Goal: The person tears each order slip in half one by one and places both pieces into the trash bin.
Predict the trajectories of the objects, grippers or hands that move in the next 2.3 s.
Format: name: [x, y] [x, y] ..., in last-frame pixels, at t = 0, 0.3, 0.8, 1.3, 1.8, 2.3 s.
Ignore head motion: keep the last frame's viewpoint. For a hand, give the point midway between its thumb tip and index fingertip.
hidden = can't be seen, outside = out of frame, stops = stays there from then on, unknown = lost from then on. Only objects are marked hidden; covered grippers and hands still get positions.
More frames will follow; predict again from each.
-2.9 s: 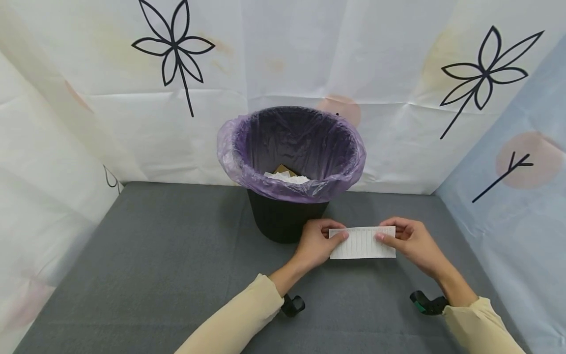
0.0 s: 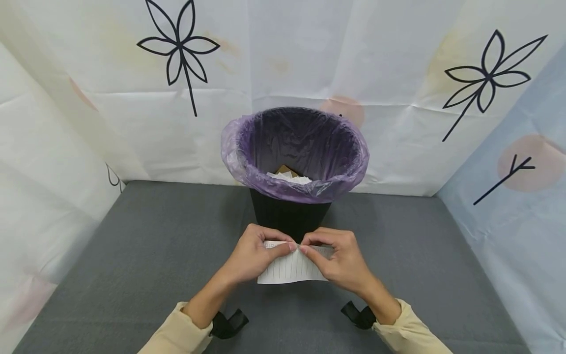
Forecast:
white paper order slip: [293, 264] [290, 259] [273, 248] [251, 240] [212, 191] [227, 118]
half of white order slip: hidden hidden [316, 245] [350, 240] [409, 190] [401, 116]
left hand: [294, 248] [288, 242] [275, 231] [257, 218] [221, 167] [237, 90]
right hand: [299, 252] [304, 248] [321, 238] [357, 223] [422, 168] [412, 86]

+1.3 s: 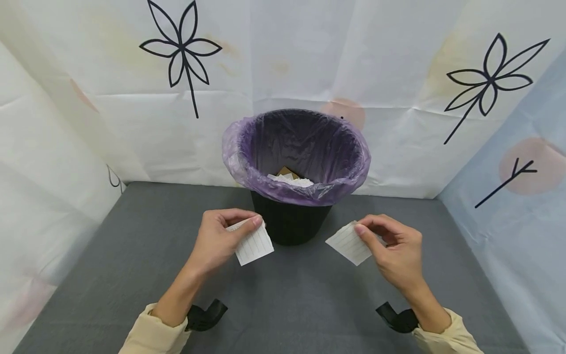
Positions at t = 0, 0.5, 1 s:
white paper order slip: [252, 242] [213, 193] [229, 120]
half of white order slip: [351, 243] [411, 193] [403, 119]
left hand: [258, 221] [222, 169] [239, 92]
right hand: [358, 226] [424, 171] [414, 89]

